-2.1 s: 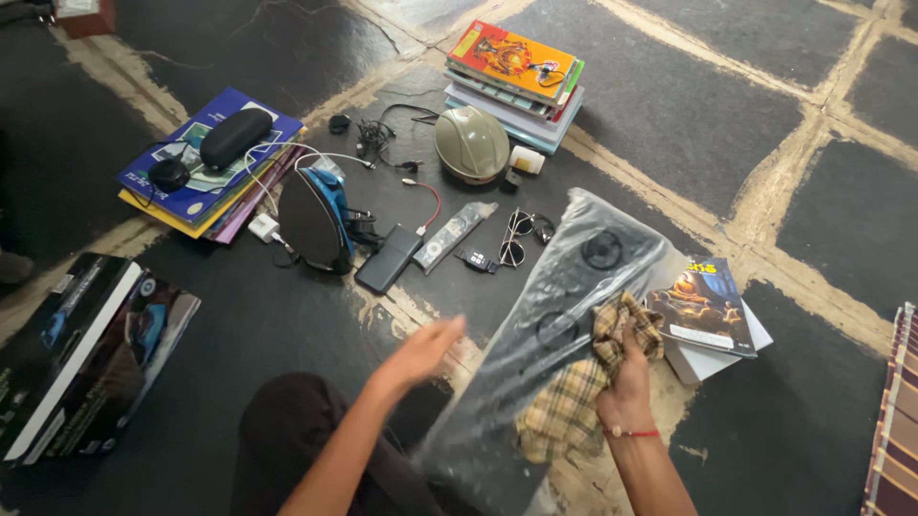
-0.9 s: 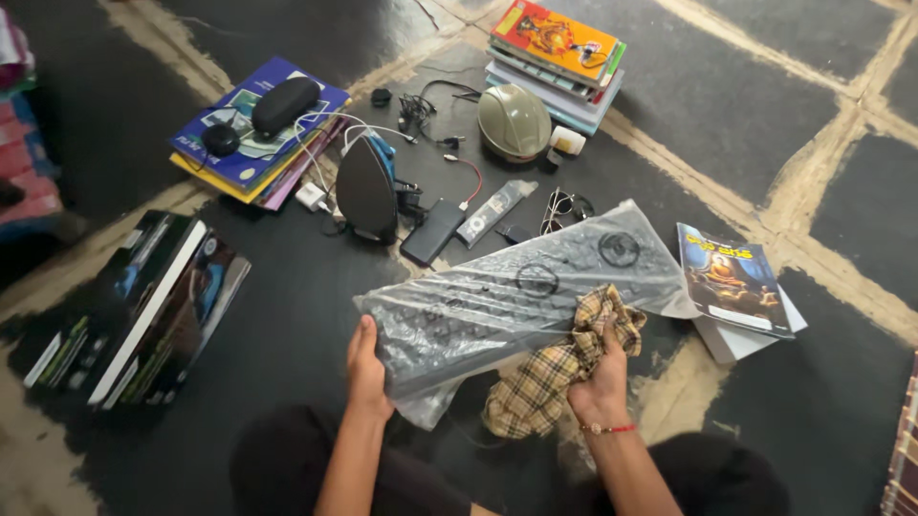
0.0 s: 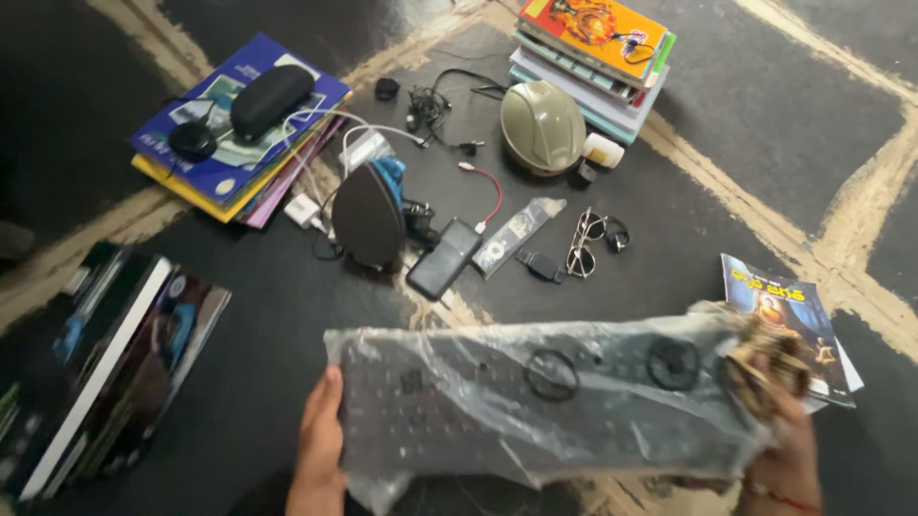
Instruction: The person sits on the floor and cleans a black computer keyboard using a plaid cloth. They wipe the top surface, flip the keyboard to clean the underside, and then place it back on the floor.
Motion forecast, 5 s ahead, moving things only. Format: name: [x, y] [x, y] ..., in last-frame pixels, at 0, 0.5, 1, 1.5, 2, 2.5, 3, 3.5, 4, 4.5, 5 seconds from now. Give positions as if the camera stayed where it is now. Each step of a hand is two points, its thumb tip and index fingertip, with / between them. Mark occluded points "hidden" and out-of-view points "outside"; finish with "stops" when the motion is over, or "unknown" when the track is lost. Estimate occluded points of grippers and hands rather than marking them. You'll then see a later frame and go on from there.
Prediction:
black computer keyboard: [542, 401] [525, 410] [500, 380] [493, 389] [519, 394] stops
clear plastic keyboard sleeve: [542, 406] [528, 422] [501, 389] [492, 399] [522, 406] stops
beige plaid cloth: [767, 376] [695, 364] [652, 373] [701, 375] [456, 366] [529, 388] [487, 378] [490, 357] [615, 384] [551, 382] [668, 328]
left hand: [332, 371]/[360, 363] [333, 367]/[351, 363] [359, 359]/[371, 368] [373, 362]/[367, 355] [372, 369]/[370, 363] [373, 368]/[353, 355] [397, 435]/[376, 369] [413, 421]/[373, 366] [425, 425]/[367, 364] [424, 431]/[370, 360] [431, 440]/[372, 385]
right hand: [769, 378]/[756, 356] [680, 337]/[681, 329] [650, 350]/[655, 324] [706, 343]/[738, 328] [398, 421]/[392, 373] [488, 461]/[461, 404] [474, 435]/[442, 387] [455, 406]/[437, 356] [576, 426]/[550, 368] [523, 447]/[506, 394] [640, 377]/[662, 325]

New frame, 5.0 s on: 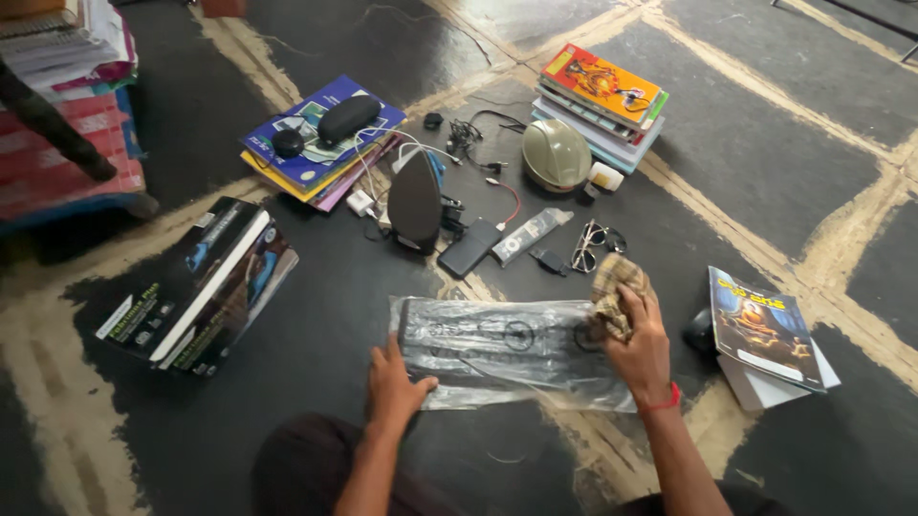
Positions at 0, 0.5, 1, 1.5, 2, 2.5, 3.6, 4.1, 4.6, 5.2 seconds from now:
beige plaid cloth: [617, 294] [432, 332] [412, 315] [514, 359] [499, 365] [660, 401] [602, 333] [500, 303] [444, 332] [621, 348]
left hand: [434, 384]/[393, 336] [409, 395]/[399, 387] [413, 380]/[403, 367] [402, 376]/[398, 360] [450, 383]/[442, 373] [450, 391]/[430, 384] [518, 396]/[515, 302] [426, 382]/[407, 285] [429, 382]/[408, 302] [426, 379]/[407, 290]
right hand: [596, 331]/[612, 291] [408, 388]/[389, 354] [392, 354]/[386, 314] [506, 401]/[491, 375] [482, 390]/[481, 369] [638, 397]/[645, 385] [587, 319]/[597, 299] [504, 305]/[500, 274] [430, 315]/[433, 292] [617, 333]/[617, 316]

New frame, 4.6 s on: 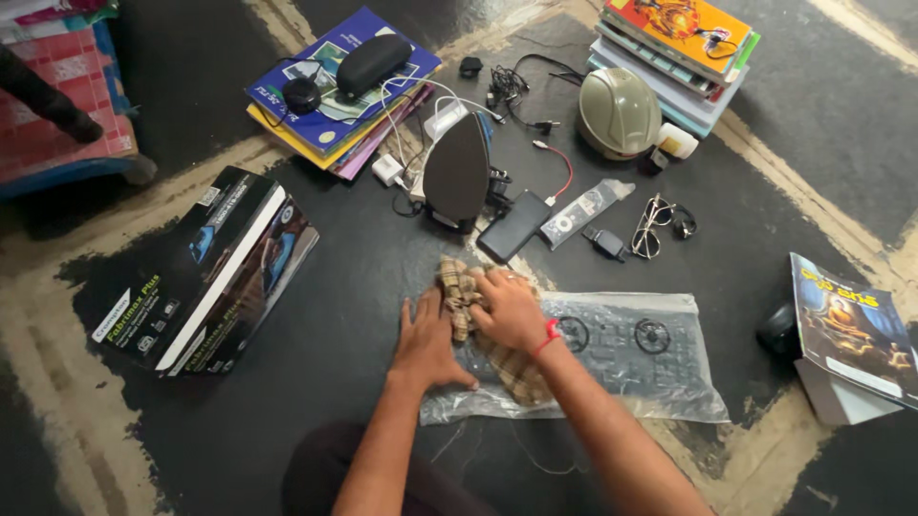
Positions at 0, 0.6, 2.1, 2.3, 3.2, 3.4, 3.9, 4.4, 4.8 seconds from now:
beige plaid cloth: [491, 327] [692, 342] [713, 347] [617, 313] [613, 333] [592, 337] [519, 342] [552, 344] [472, 336]
left hand: [474, 384]/[448, 292] [471, 381]/[447, 280] [461, 384]/[437, 281] [515, 375]/[489, 294] [537, 380]/[516, 308] [518, 381]/[499, 304] [454, 386]/[423, 305] [452, 400]/[418, 314] [444, 364]/[438, 351]
right hand: [474, 307]/[476, 280] [687, 326]/[688, 305] [729, 327]/[729, 304] [624, 340]/[621, 309] [577, 355]/[582, 312] [557, 373]/[553, 327] [490, 368]/[485, 327] [523, 371]/[520, 328] [459, 361]/[450, 326]

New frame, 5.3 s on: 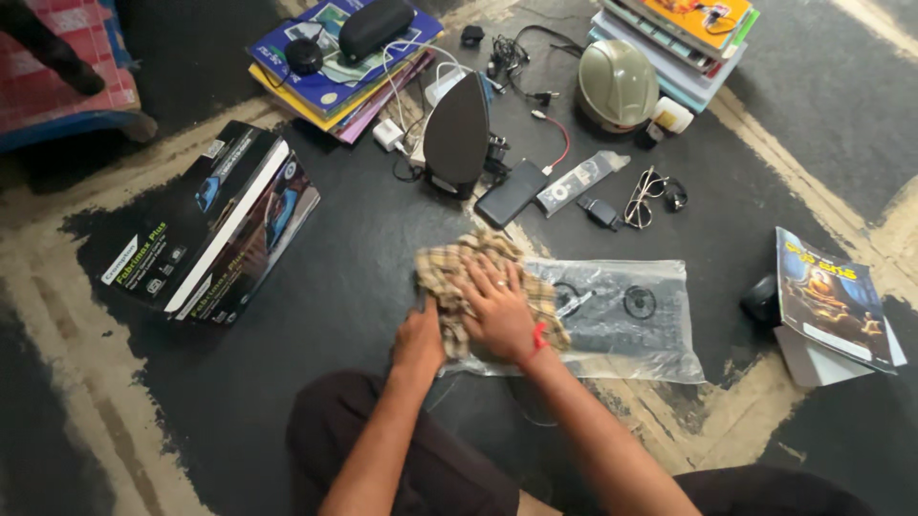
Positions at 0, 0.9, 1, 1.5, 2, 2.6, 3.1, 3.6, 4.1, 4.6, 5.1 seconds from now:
black computer keyboard: [559, 315] [539, 302] [541, 296] [404, 235] [444, 290] [490, 298] [504, 324] [551, 325] [553, 315] stops
clear plastic keyboard sleeve: [562, 320] [540, 307] [542, 301] [407, 238] [449, 293] [492, 302] [503, 326] [547, 331] [554, 327] stops
beige plaid cloth: [485, 294] [675, 331] [674, 322] [539, 315] [665, 268] [699, 357] [664, 282] [768, 259] [654, 325] [727, 351] [725, 310]
left hand: [440, 331]/[432, 293] [539, 348]/[579, 258] [539, 348]/[581, 258] [410, 306]/[431, 187] [425, 350]/[461, 246] [463, 355]/[505, 257] [479, 381]/[543, 295] [533, 368]/[581, 285] [512, 367]/[529, 281] [439, 349]/[411, 280] [474, 357]/[471, 349]
right hand: [460, 312]/[451, 273] [665, 313]/[673, 294] [667, 305]/[674, 288] [521, 324]/[523, 306] [627, 282]/[640, 255] [646, 366]/[644, 330] [637, 280]/[637, 271] [726, 279]/[738, 245] [580, 345]/[583, 296] [695, 336]/[708, 296] [679, 323]/[702, 286]

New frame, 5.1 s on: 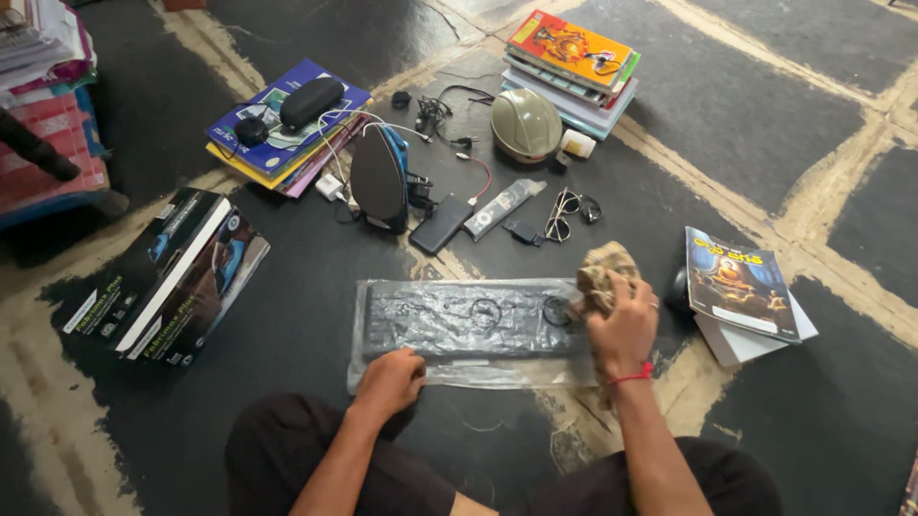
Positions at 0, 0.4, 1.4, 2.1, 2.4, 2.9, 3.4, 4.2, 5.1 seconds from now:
black computer keyboard: [482, 321] [482, 321] [484, 332] [506, 395] [631, 344] [479, 326] [458, 314] [445, 299] [476, 321]
clear plastic keyboard sleeve: [482, 333] [478, 323] [475, 332] [472, 320] [465, 332] [461, 317] stops
beige plaid cloth: [605, 287] [602, 323] [602, 323] [602, 323] [602, 323] [602, 323] [602, 323] [672, 288] [542, 317]
left hand: [424, 378]/[420, 371] [424, 321]/[418, 319] [369, 320]/[370, 321] [367, 311]/[368, 305] [374, 309]/[353, 292] [352, 342]/[383, 322] [339, 340]/[366, 316] [343, 323]/[369, 300] [370, 337]/[380, 331]
right hand: [600, 312]/[611, 275] [510, 333]/[509, 322] [424, 383]/[400, 304] [513, 471]/[476, 344] [608, 479]/[636, 240] [423, 400]/[361, 299] [437, 362]/[421, 273] [689, 285]/[714, 262] [527, 318]/[537, 282]

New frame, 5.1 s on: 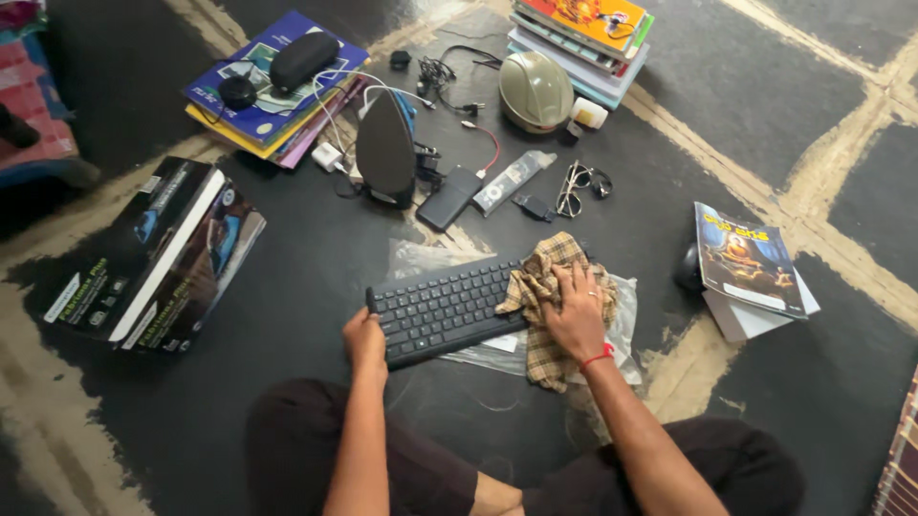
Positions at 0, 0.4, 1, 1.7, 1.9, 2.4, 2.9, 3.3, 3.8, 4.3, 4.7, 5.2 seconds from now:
beige plaid cloth: [559, 301] [420, 320] [581, 311] [541, 296] [474, 309] [445, 294] [456, 306] [486, 317] [524, 295] [460, 294] [539, 279] [418, 322]
left hand: [374, 314]/[384, 308] [377, 316]/[386, 316] [403, 306]/[384, 292] [536, 368]/[520, 312] [462, 314]/[448, 289] [444, 320]/[449, 300] [463, 335]/[462, 300] [467, 324]/[467, 308] [388, 321]/[376, 310] [386, 315]/[380, 309] [384, 308]/[384, 316] [369, 315]/[391, 302]
right hand: [541, 301]/[553, 265] [401, 358]/[390, 315] [573, 315]/[571, 277] [558, 299]/[543, 287] [492, 331]/[483, 316] [530, 308]/[530, 276] [509, 355]/[492, 292] [493, 337]/[497, 283] [509, 308]/[513, 273] [415, 348]/[414, 318] [525, 302]/[540, 261] [397, 376]/[392, 332]

